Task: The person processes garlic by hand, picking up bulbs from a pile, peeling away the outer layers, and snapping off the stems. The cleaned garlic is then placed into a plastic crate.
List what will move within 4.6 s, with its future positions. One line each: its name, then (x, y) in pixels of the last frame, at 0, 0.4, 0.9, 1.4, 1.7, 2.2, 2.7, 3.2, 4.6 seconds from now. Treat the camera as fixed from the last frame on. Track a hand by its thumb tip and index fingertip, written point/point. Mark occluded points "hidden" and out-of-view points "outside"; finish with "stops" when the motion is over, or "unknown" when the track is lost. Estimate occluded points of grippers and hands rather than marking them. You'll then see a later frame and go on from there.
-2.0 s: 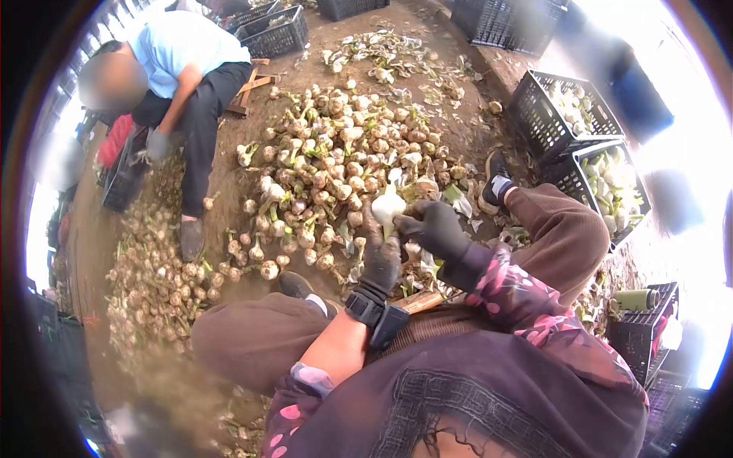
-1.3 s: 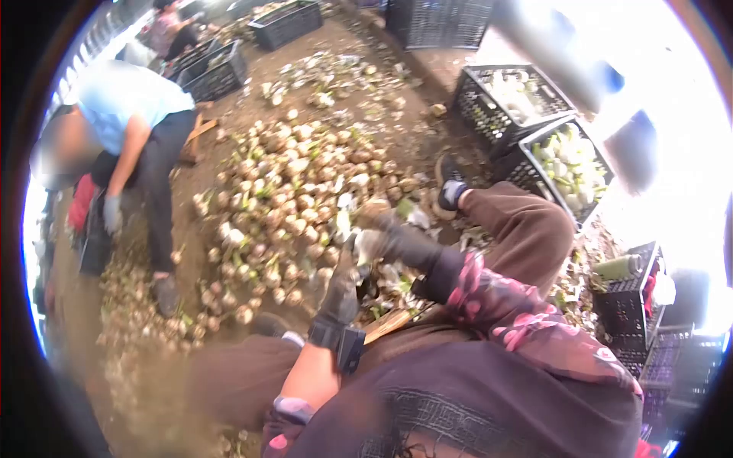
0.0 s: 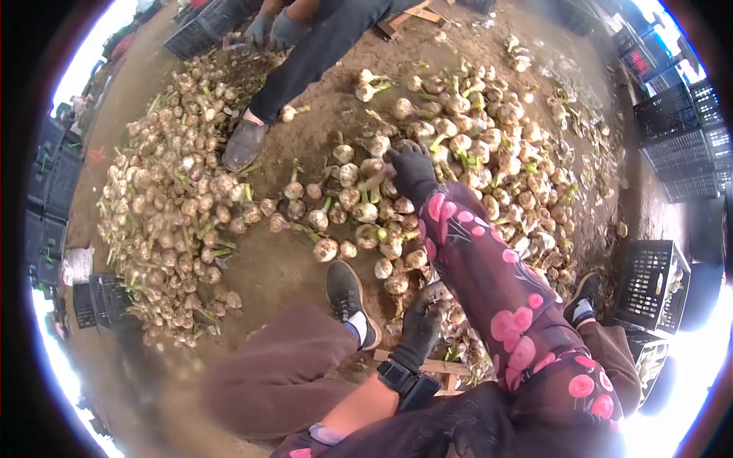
garlic bulb with long stem: (376, 172) (399, 173) (427, 232) (496, 348) (515, 366) (524, 377) (549, 379) (542, 375) (558, 374)
left hand: (438, 306)/(441, 289) (442, 308)/(443, 289) (413, 284)/(405, 265) (477, 341)/(486, 335) (501, 351)/(505, 336) (513, 358)/(520, 352) (524, 382)/(541, 366) (529, 362)/(542, 352) (506, 365)/(515, 339)
right hand: (394, 171)/(391, 158) (410, 192)/(418, 167) (421, 246)/(428, 218) (482, 365)/(514, 329) (503, 382)/(539, 362) (508, 397)/(545, 373) (532, 391)/(566, 372) (576, 376)/(576, 351) (573, 377)/(570, 357)

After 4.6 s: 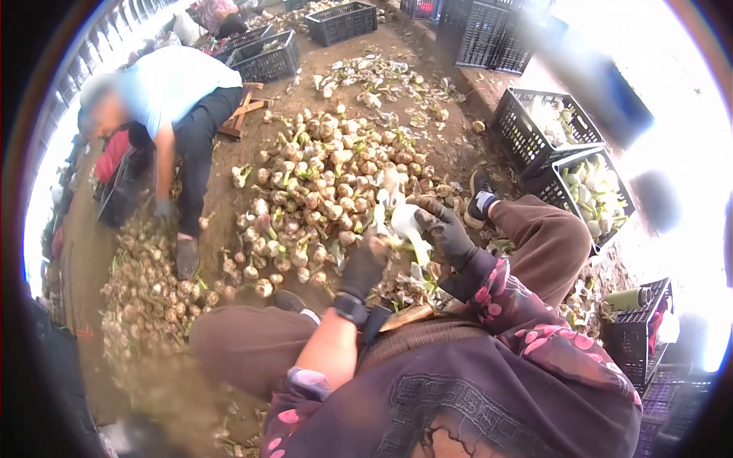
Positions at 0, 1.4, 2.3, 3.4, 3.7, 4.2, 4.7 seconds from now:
garlic bulb with long stem: (405, 221) (405, 238) (412, 249) (469, 226) (564, 203) hidden hidden
left hand: (392, 258)/(388, 239) (401, 252)/(401, 217) (412, 245)/(407, 229) (421, 267)/(421, 256) (423, 280)/(428, 268) (393, 277)/(395, 272) (342, 253)/(340, 246)
right hand: (416, 212)/(404, 205) (431, 219)/(426, 224) (446, 232)/(460, 234) (477, 227)/(470, 217) (514, 183)/(504, 185) (349, 237)/(346, 233) (345, 238)/(344, 217)

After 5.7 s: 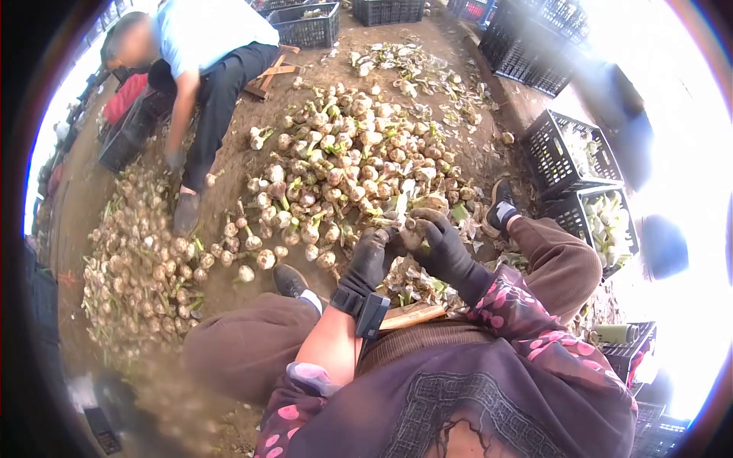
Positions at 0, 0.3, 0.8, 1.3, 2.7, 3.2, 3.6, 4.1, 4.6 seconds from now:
garlic bulb with stem: (412, 234) (412, 228) (411, 226) (422, 233) (413, 231) (457, 262) (440, 243) hidden hidden
left hand: (390, 228)/(402, 226) (386, 231)/(396, 220) (388, 231)/(402, 218) (393, 242)/(398, 240) (413, 255)/(407, 216) (434, 273)/(450, 229) (436, 262)/(443, 225) (441, 298)/(455, 278) (416, 280)/(423, 273)
right hand: (408, 242)/(414, 220) (416, 233)/(413, 217) (429, 211)/(422, 209) (433, 220)/(421, 216) (420, 239)/(431, 236) (429, 223)/(433, 222) (442, 241)/(439, 225) (505, 203)/(499, 203) (370, 214)/(368, 212)

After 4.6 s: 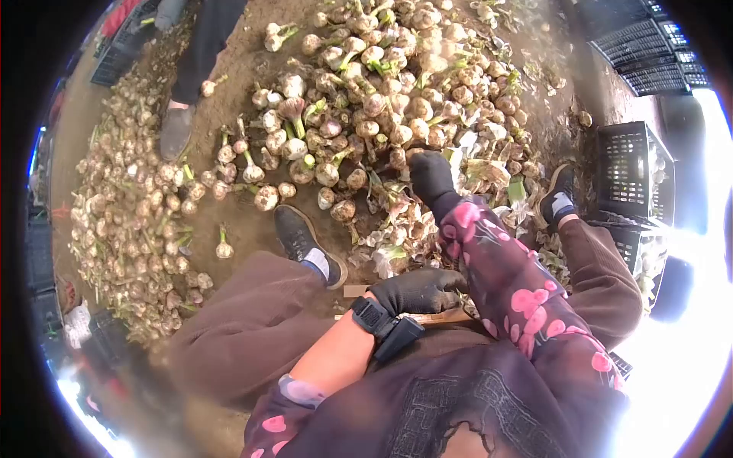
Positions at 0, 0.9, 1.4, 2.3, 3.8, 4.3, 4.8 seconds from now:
garlic bulb with green stem: hidden hidden hidden hidden (521, 280) (528, 269) (529, 259)
left hand: (460, 303)/(468, 288) (454, 303)/(469, 276) (464, 294)/(473, 267) (325, 208)/(317, 188) (506, 276)/(515, 241) (504, 262)/(510, 229) (499, 273)/(521, 263)
right hand: (414, 170)/(412, 167) (455, 258)/(449, 237) (546, 217)/(547, 209) (279, 187)/(275, 185) (498, 299)/(538, 259) (521, 278)/(550, 261) (509, 274)/(515, 238)

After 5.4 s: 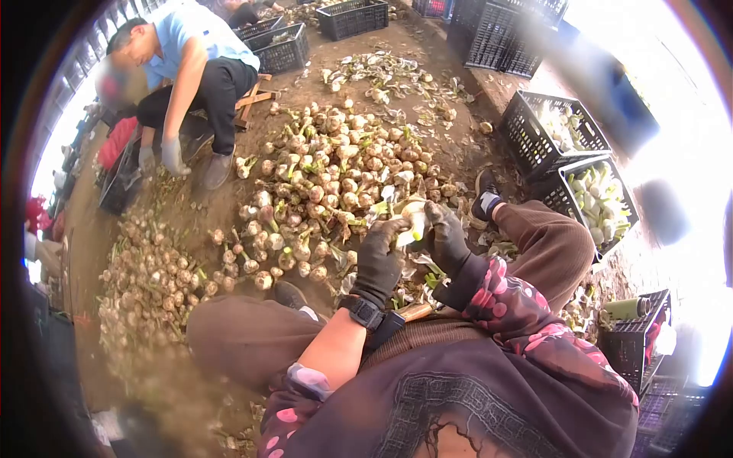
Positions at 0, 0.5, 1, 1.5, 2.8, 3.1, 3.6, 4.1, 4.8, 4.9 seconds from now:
garlic bulb with green stem: (413, 219) (411, 225) (419, 214) (413, 214) (395, 231) (405, 224) (399, 220) (396, 229) (392, 234) (392, 236)
left hand: (401, 243)/(403, 221) (401, 240)/(402, 231) (390, 271)/(385, 258) (392, 247)/(387, 251) (390, 246)/(373, 216) (391, 239)/(394, 224) (387, 239)/(396, 225) (398, 251)/(409, 251) (399, 261)/(390, 252) (398, 259)/(389, 250)
right hand: (432, 204)/(417, 208) (422, 211)/(412, 216) (442, 199)/(417, 202) (429, 209)/(419, 199) (408, 231)/(416, 229) (413, 225)/(422, 224) (414, 210)/(411, 217) (435, 214)/(436, 209) (388, 232)/(394, 225) (398, 217)/(402, 220)

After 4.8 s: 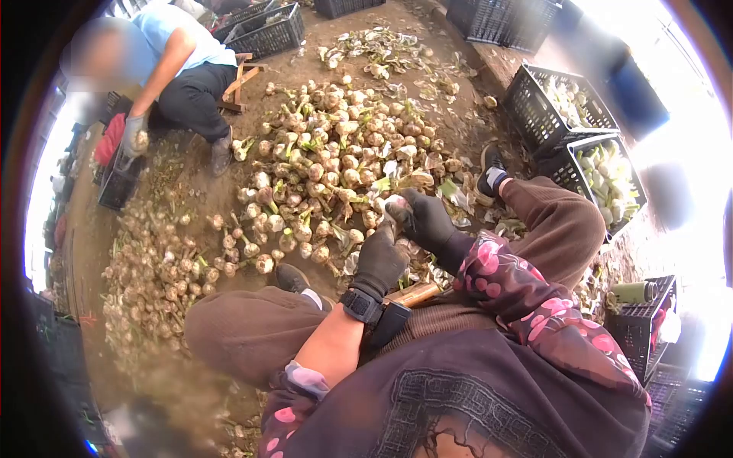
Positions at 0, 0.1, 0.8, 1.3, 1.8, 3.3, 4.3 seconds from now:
garlic bulb with green stem: (395, 211) (395, 213) (433, 215) hidden hidden hidden hidden
small garlic bulb: hidden hidden hidden hidden (361, 253) (361, 213) (387, 212)
left hand: (403, 239)/(393, 230) (403, 238)/(393, 228) (427, 248)/(425, 230) (427, 255)/(431, 235) (422, 282)/(437, 264) (333, 210)/(339, 208) (367, 216)/(365, 197)
right hand: (391, 209)/(398, 202) (401, 193)/(406, 196) (434, 215)/(431, 196) (474, 185)/(462, 184) (375, 269)/(365, 257) (375, 188)/(376, 188) (383, 236)/(384, 194)

